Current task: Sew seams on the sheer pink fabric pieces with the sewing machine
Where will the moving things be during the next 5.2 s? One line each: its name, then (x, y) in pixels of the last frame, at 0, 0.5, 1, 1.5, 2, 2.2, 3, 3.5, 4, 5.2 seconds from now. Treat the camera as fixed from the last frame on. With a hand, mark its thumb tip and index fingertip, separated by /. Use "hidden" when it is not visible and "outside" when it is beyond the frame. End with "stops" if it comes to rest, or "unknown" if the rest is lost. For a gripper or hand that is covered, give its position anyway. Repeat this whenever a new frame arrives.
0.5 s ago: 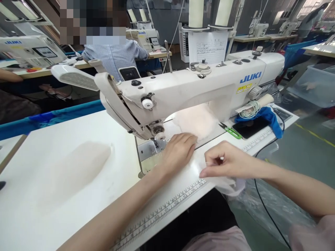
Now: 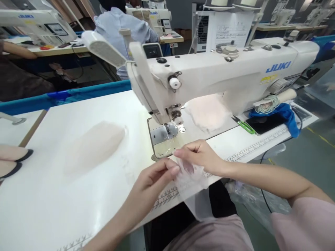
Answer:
sheer pink fabric piece: (193, 187) (175, 174) (177, 159) (176, 159) (173, 159) (173, 160) (177, 160) (180, 155) stops
left hand: (177, 167)/(177, 179) (174, 155)/(166, 157) (166, 144)/(168, 146) (165, 145)/(167, 148) (166, 147)/(163, 151) (165, 147)/(165, 144) (167, 150)/(165, 147) (172, 154)/(174, 146) (171, 153)/(173, 145) (172, 153)/(172, 145)
right hand: (172, 157)/(190, 168) (170, 156)/(173, 158) (173, 143)/(173, 142) (173, 145)/(169, 143) (171, 145)/(168, 145) (175, 148)/(168, 150) (171, 143)/(171, 146) (173, 136)/(173, 137) (174, 138)/(168, 133) (171, 134)/(172, 136)

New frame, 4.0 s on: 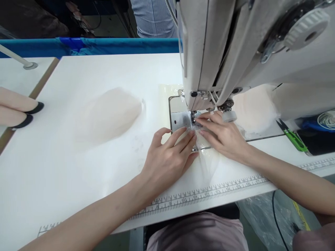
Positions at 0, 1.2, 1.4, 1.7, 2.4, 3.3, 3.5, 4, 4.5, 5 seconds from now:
sheer pink fabric piece: (203, 153) (203, 153) (203, 152) (203, 151) (202, 146) (203, 145) (201, 145) (201, 149) (199, 141) (200, 139)
left hand: (195, 149)/(199, 139) (196, 150)/(197, 139) (197, 151)/(198, 139) (195, 146)/(195, 134) (196, 143)/(199, 131) (196, 143)/(198, 129) (195, 142)/(198, 129) (190, 168)/(188, 170) (193, 142)/(198, 133) (198, 143)/(197, 150)
right hand: (202, 131)/(194, 121) (197, 123)/(197, 126) (200, 116)/(201, 119) (208, 113)/(209, 116) (203, 131)/(200, 124) (204, 130)/(198, 124) (205, 130)/(198, 124) (211, 156)/(211, 156) (209, 140)/(203, 140) (208, 137)/(203, 138)

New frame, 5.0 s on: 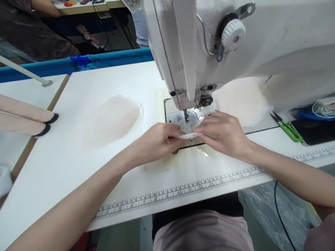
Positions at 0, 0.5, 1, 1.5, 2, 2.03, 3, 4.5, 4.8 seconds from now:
sheer pink fabric piece: (191, 136) (190, 141) (189, 136) (187, 134) (189, 136) (189, 135) (188, 132) (187, 127) (187, 124)
left hand: (188, 139)/(189, 146) (183, 151)/(194, 142) (182, 141)/(192, 133) (184, 133)/(190, 126) (187, 139)/(192, 134) (187, 142)/(193, 134) (182, 135)/(190, 127) (181, 128)/(187, 122) (183, 130)/(184, 117)
right hand: (197, 133)/(194, 135) (198, 142)/(197, 148) (197, 133)/(194, 137) (194, 128)/(192, 126) (194, 133)/(193, 135) (194, 134)/(193, 136) (196, 127)/(192, 131) (199, 120)/(193, 123) (199, 122)/(192, 124)

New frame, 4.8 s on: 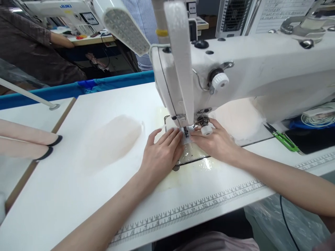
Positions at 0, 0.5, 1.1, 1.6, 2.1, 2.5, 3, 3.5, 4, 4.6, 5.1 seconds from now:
sheer pink fabric piece: (187, 139) (184, 142) (184, 147) (190, 145) (189, 145) (189, 146) (188, 148) (188, 149) (188, 145) (188, 143) (187, 142)
left hand: (184, 146)/(184, 133) (179, 146)/(183, 139) (179, 146)/(187, 140) (190, 158)/(192, 141) (192, 157)/(190, 141) (193, 163)/(191, 144) (190, 169)/(187, 161) (186, 160)/(190, 152) (182, 158)/(188, 147) (182, 155)/(190, 145) (182, 157)/(191, 149)
right hand: (199, 137)/(192, 139) (197, 147)/(184, 147) (192, 152)/(191, 150) (194, 143)/(193, 136) (195, 143)/(192, 135) (196, 146)/(191, 140) (196, 172)/(194, 153) (197, 156)/(196, 159) (197, 158)/(197, 161) (197, 155)/(196, 159) (197, 151)/(193, 154)

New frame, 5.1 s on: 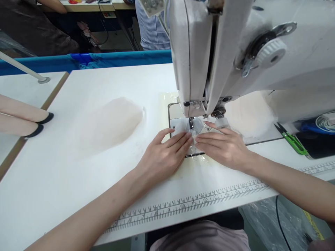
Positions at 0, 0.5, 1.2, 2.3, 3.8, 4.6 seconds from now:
sheer pink fabric piece: (192, 134) (192, 133) (192, 131) (185, 128) (183, 164) (197, 164)
left hand: (186, 149)/(196, 141) (191, 154)/(196, 142) (191, 150)/(193, 135) (178, 132)/(180, 133) (181, 146)/(177, 154) (185, 163)/(181, 149)
right hand: (203, 145)/(197, 147) (201, 147)/(196, 145) (197, 144)/(195, 138) (204, 137)/(195, 130) (203, 149)/(202, 153) (212, 152)/(213, 148)

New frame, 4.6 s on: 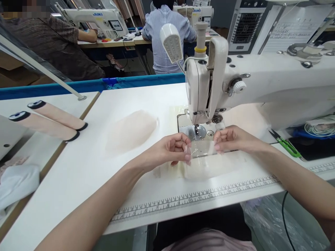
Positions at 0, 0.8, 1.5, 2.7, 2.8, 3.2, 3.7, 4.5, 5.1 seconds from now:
sheer pink fabric piece: (203, 159) (208, 177) (190, 177) (190, 179) (189, 176) (195, 176) (197, 171) (196, 173) (201, 171)
left hand: (194, 156)/(190, 148) (196, 163)/(199, 161) (201, 147)/(182, 159) (201, 153)/(194, 157) (197, 152)/(197, 154) (204, 152)/(201, 153) (201, 147)/(194, 148) (203, 151)/(193, 147) (197, 148)/(202, 148)
right hand: (215, 149)/(215, 147) (208, 167)/(199, 170) (203, 142)/(198, 133) (202, 152)/(202, 143) (202, 150)/(204, 142) (198, 163)/(200, 148) (204, 152)/(204, 142) (204, 150)/(203, 148) (204, 151)/(206, 150)

